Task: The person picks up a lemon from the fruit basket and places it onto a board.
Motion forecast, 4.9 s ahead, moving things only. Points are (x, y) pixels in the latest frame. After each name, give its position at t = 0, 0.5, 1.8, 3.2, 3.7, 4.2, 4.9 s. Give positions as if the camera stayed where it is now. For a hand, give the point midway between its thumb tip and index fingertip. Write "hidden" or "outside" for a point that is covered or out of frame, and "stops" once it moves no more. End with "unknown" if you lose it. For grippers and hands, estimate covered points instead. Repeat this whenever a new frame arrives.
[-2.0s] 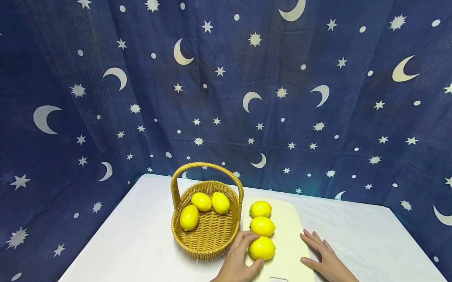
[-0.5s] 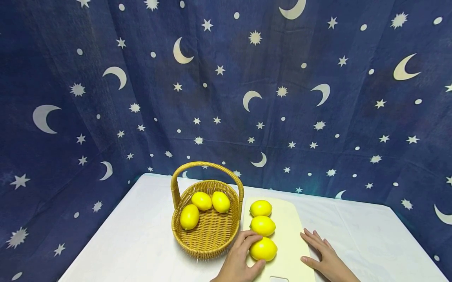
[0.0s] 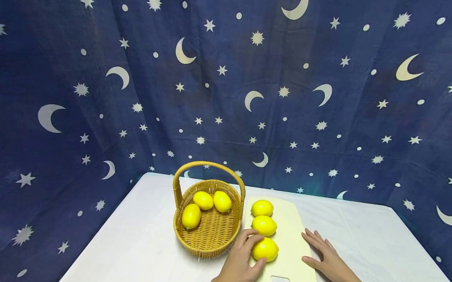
yellow lemon: (191, 216) (191, 216) (201, 220) (211, 224) (213, 223) stops
left hand: (267, 250) (252, 225) (206, 220) (216, 225) (214, 223) stops

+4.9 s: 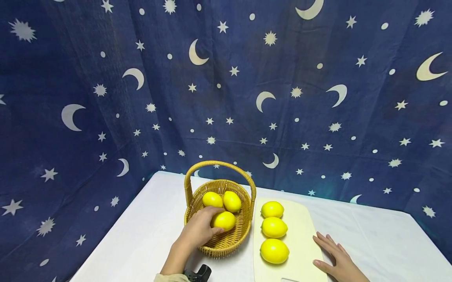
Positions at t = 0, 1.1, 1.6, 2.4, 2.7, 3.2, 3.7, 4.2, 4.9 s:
yellow lemon: (225, 222) (298, 229) (301, 214) (298, 218) (297, 222) (297, 221) (296, 221) (296, 219) (285, 207)
left hand: (225, 221) (299, 231) (303, 215) (300, 219) (298, 222) (299, 221) (299, 220) (299, 220) (293, 227)

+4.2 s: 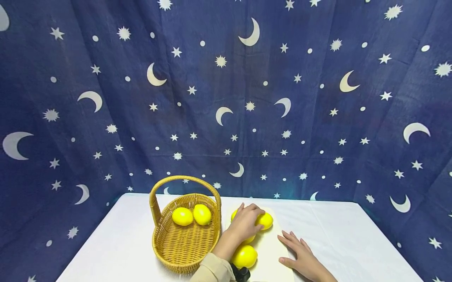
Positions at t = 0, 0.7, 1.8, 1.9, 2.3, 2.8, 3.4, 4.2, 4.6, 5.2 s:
yellow lemon: (263, 221) (252, 209) stops
yellow lemon: (183, 216) (183, 216) (185, 216) (185, 216) (188, 218) (189, 222) (190, 222) (190, 220) stops
left hand: (266, 221) (257, 227) (189, 217) (187, 217) (184, 218) (190, 222) (191, 223) (195, 218) stops

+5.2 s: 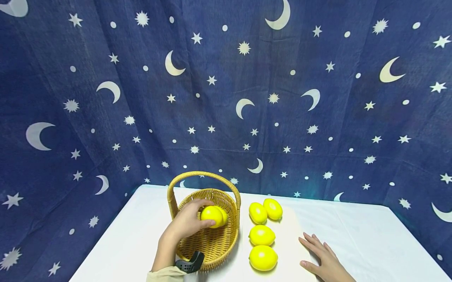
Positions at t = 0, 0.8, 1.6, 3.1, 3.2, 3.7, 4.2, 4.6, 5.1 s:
yellow lemon: (211, 217) (228, 233) (300, 233) (283, 237) (283, 237) (284, 238) (283, 238) (278, 237) (278, 237)
left hand: (216, 214) (233, 235) (305, 235) (286, 236) (285, 236) (286, 237) (285, 235) (286, 228) (262, 221)

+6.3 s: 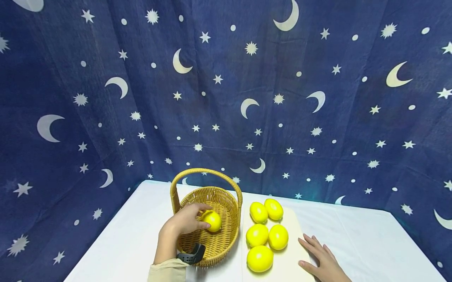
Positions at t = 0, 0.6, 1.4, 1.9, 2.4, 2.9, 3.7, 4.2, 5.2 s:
yellow lemon: (210, 221) (213, 221) (212, 220) (214, 220) (215, 222) (216, 222) (232, 247) (274, 269) (291, 267)
left hand: (213, 220) (220, 224) (217, 220) (217, 221) (217, 223) (218, 224) (233, 251) (274, 274) (294, 271)

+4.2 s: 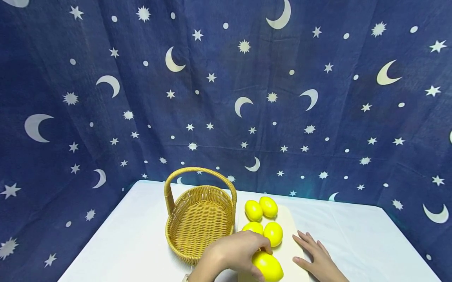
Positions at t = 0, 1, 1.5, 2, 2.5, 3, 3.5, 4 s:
yellow lemon: (268, 266) (285, 263) (284, 265) (285, 262) (284, 257) stops
left hand: (268, 270) (289, 267) (289, 268) (287, 264) (286, 261) (286, 257) (287, 256) (286, 249)

